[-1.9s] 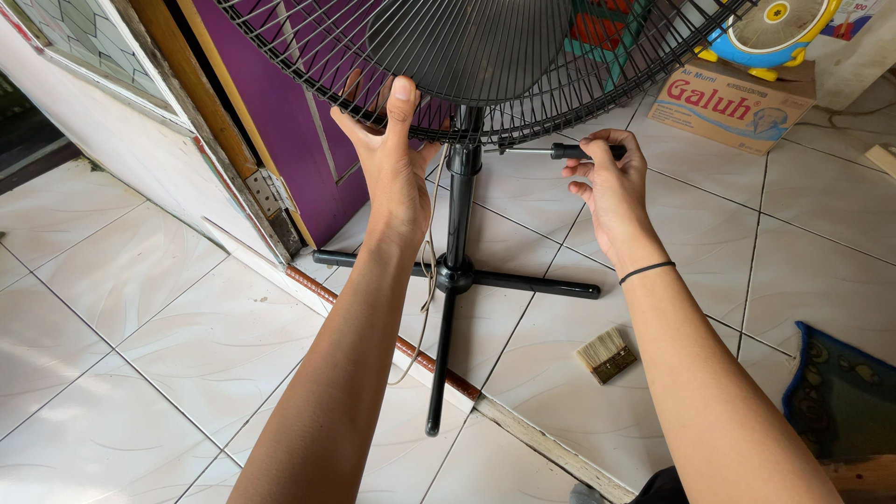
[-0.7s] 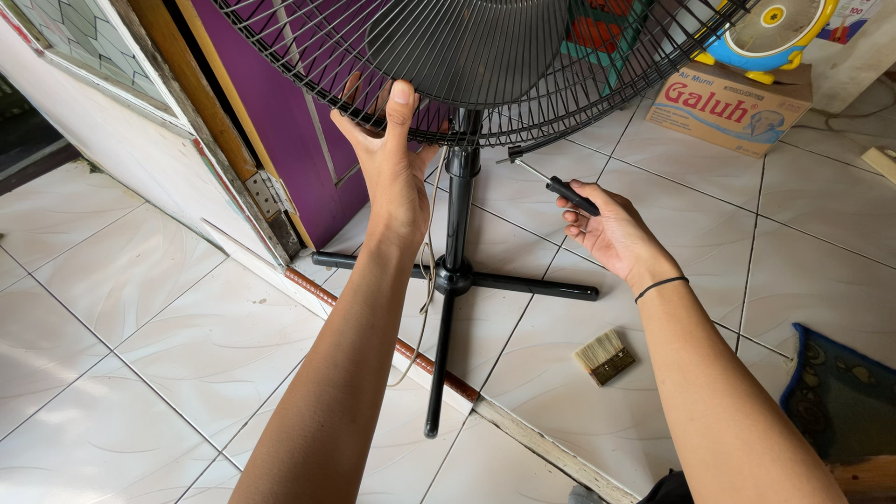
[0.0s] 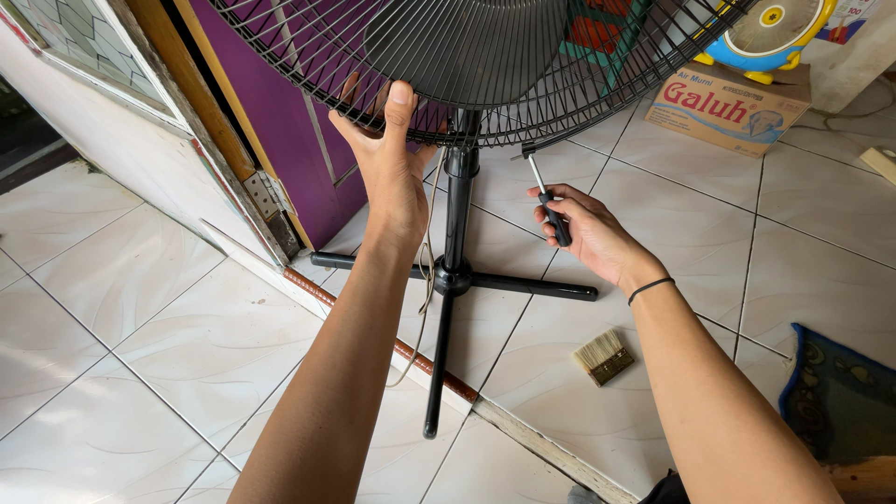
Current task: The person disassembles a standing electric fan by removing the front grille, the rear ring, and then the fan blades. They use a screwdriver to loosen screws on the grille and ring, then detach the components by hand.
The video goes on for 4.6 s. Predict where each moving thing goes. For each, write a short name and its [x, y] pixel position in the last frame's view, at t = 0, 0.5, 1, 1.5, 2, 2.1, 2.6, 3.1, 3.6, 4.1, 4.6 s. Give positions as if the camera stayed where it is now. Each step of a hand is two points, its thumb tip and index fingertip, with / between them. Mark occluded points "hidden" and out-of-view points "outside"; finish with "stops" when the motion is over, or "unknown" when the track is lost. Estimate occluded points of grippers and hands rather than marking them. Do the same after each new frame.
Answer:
black-handled screwdriver: [547, 200] [560, 196] [560, 190] [558, 194] [562, 192] [564, 190] [572, 194] [573, 215] [570, 228] [570, 246] [571, 271]
black wire front fan grille: [480, 50] [478, 49] [478, 48] [481, 50] [486, 40] [486, 39] [498, 21] [499, 25] [493, 26] [474, 29] [458, 45]
black plastic grille retaining ring: [487, 59] [486, 58] [488, 57] [502, 67] [478, 58] [479, 58] [474, 52] [462, 60] [458, 64] [442, 70] [421, 85]
left hand: [402, 94]/[340, 87] [403, 95]/[350, 79] [396, 97]/[340, 86] [401, 98]/[351, 83] [400, 109]/[336, 110] [401, 109]/[340, 107] [402, 127]/[341, 140] [388, 146]/[334, 131] [374, 165]/[313, 157] [357, 181]/[301, 175] [346, 205]/[303, 180]
right hand: [551, 202]/[529, 197] [557, 193]/[543, 192] [540, 178]/[539, 174] [543, 161]/[533, 159] [567, 153]/[533, 158] [571, 153]/[540, 151] [583, 160]/[552, 152] [582, 176]/[555, 174] [579, 188]/[548, 177] [575, 202]/[544, 191] [568, 221]/[551, 224]

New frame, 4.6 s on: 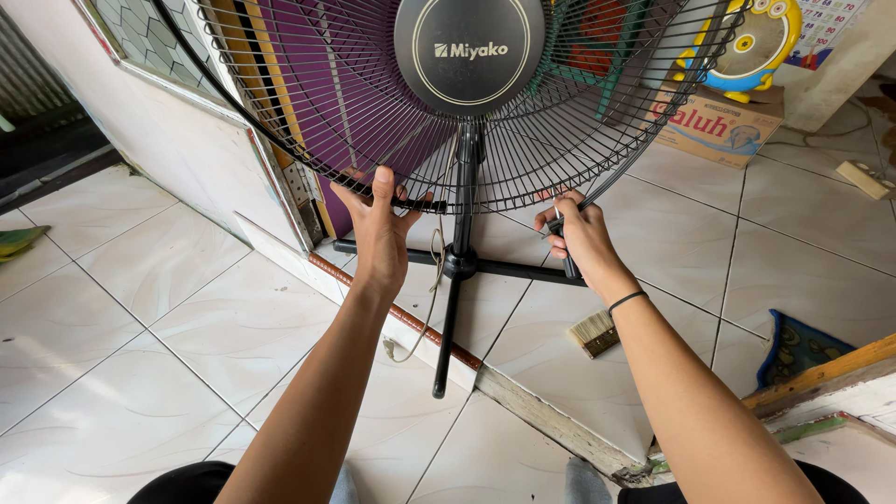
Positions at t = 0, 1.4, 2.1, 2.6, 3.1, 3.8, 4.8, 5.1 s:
black-handled screwdriver: [560, 231] [549, 285] [572, 355] [571, 360] [576, 367] stops
black wire front fan grille: [470, 53] [542, 177] [543, 187] [544, 194] [534, 195] [537, 206] [596, 224] [615, 226]
black plastic grille retaining ring: [444, 78] [464, 152] [471, 147] [471, 146] [469, 146] [484, 148] [511, 162] [531, 170]
left hand: [384, 170]/[341, 161] [405, 229]/[347, 193] [410, 235]/[349, 196] [417, 241]/[351, 211] [413, 244]/[349, 224] [362, 236]/[386, 234] [396, 250]/[405, 242] [422, 269]/[426, 256]
right hand: [559, 200]/[545, 204] [535, 270]/[534, 257] [564, 353]/[567, 332] [561, 331]/[569, 319] [715, 242]/[650, 225] [707, 260]/[651, 283] [715, 275]/[660, 303] [714, 286]/[660, 310]

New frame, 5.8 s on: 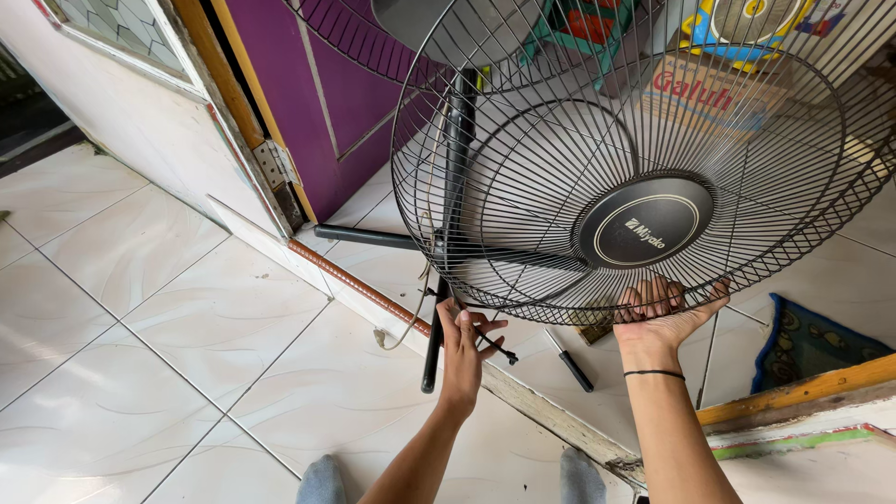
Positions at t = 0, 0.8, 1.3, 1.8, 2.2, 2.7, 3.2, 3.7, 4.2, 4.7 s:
black wire front fan grille: [645, 221] [643, 240] [637, 243] [632, 245] [608, 253] [520, 276] [382, 304] [246, 322] [206, 343] [207, 353]
black plastic grille retaining ring: [539, 213] [531, 226] [544, 264] [548, 279] [561, 279] stops
left hand: [462, 308]/[470, 301] [457, 295]/[442, 273] [456, 300]/[446, 275] [452, 304]/[448, 287] [406, 264]/[429, 268] [303, 256]/[365, 244] [209, 302]/[257, 283] [127, 390]/[148, 371] [120, 427]/[113, 422] [147, 433]/[130, 451]
right hand: [740, 287]/[680, 312] [727, 298]/[673, 326] [726, 304]/[673, 329] [718, 306]/[667, 332] [700, 319]/[649, 341] [653, 328]/[606, 349] [563, 300]/[537, 330] [350, 294]/[393, 255] [278, 318]/[316, 277] [269, 325]/[300, 288]

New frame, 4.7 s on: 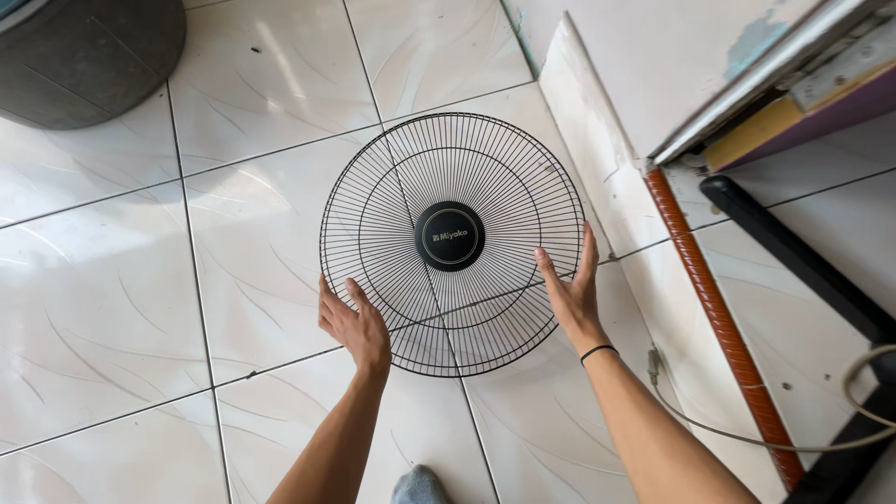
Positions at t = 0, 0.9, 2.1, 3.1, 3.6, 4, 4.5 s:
black wire front fan grille: [449, 235] [455, 229] [493, 272] stops
left hand: [349, 279]/[321, 277] [373, 273]/[329, 273] outside/[874, 400] [757, 379]/[754, 360] [712, 350]/[744, 324] [700, 352]/[744, 334] [821, 425]/[828, 419]
right hand: [538, 253]/[588, 223] [530, 251]/[581, 215] outside outside outside outside outside

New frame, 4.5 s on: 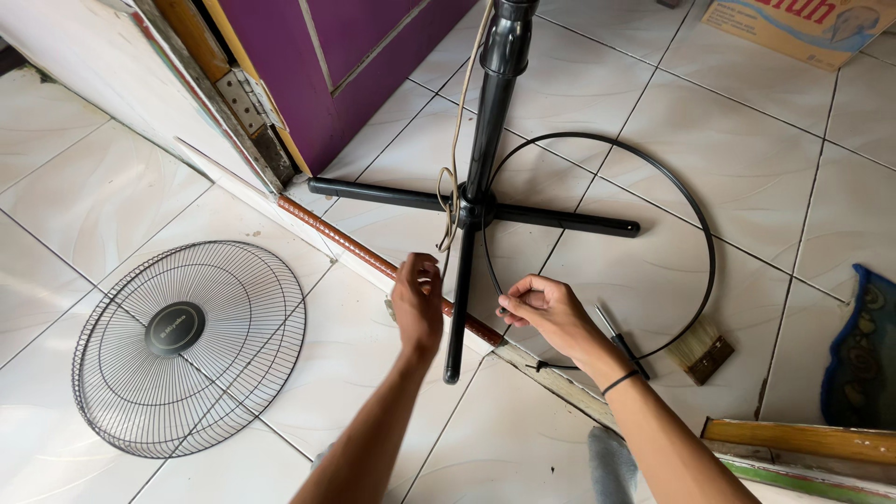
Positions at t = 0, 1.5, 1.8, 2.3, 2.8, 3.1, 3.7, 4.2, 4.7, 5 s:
black plastic grille retaining ring: [599, 249] [604, 256] [604, 255] [605, 258] [604, 259] [605, 258] [620, 251] [631, 266] [644, 269] [648, 271]
left hand: [434, 272]/[434, 266] [490, 305]/[488, 292] [494, 301]/[494, 289] [493, 302]/[500, 290] [494, 300]/[505, 287] [495, 296]/[506, 280] [507, 273]/[513, 260] [510, 270]/[518, 258] [520, 282]/[523, 262] [532, 291]/[531, 265]
right hand: [504, 299]/[506, 306] [504, 285]/[501, 292] [507, 286]/[502, 295] [548, 371]/[532, 339] [538, 371]/[532, 360] [539, 354]/[529, 342] [531, 292]/[528, 278] [529, 287]/[528, 273] [531, 285]/[541, 275] [538, 281]/[540, 277]

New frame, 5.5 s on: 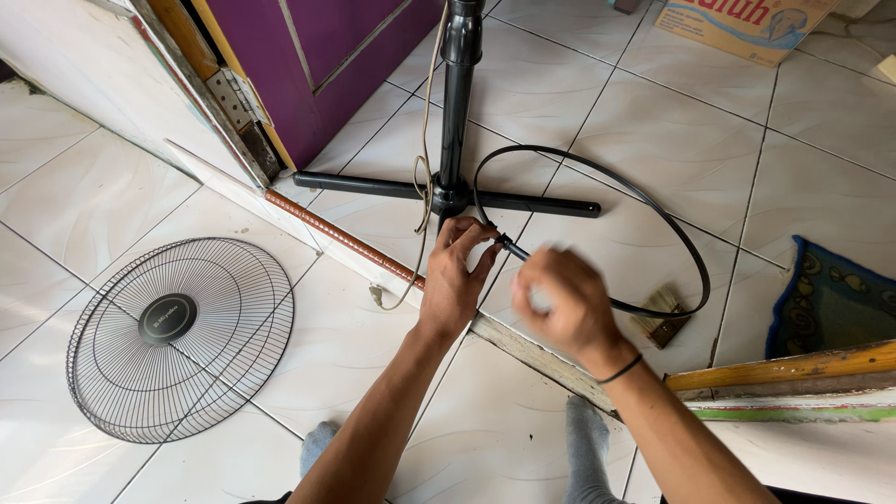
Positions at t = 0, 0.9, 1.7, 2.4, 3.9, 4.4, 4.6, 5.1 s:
black-handled screwdriver: hidden [518, 328] [546, 247] [542, 244] [539, 259] stops
black plastic grille retaining ring: [591, 230] [600, 223] [596, 221] [588, 222] [584, 225] [570, 218] [579, 217] [588, 214]
left hand: [499, 248]/[496, 232] [498, 229]/[496, 216] [499, 217]/[496, 208] [493, 216]/[493, 205] [486, 222]/[484, 204] [477, 213]/[475, 209] [478, 217]/[469, 210] [479, 222]/[489, 215]
right hand: [520, 278]/[529, 283] [517, 350]/[512, 315] [542, 256]/[548, 239] [530, 249]/[534, 228] [526, 272]/[536, 246] stops

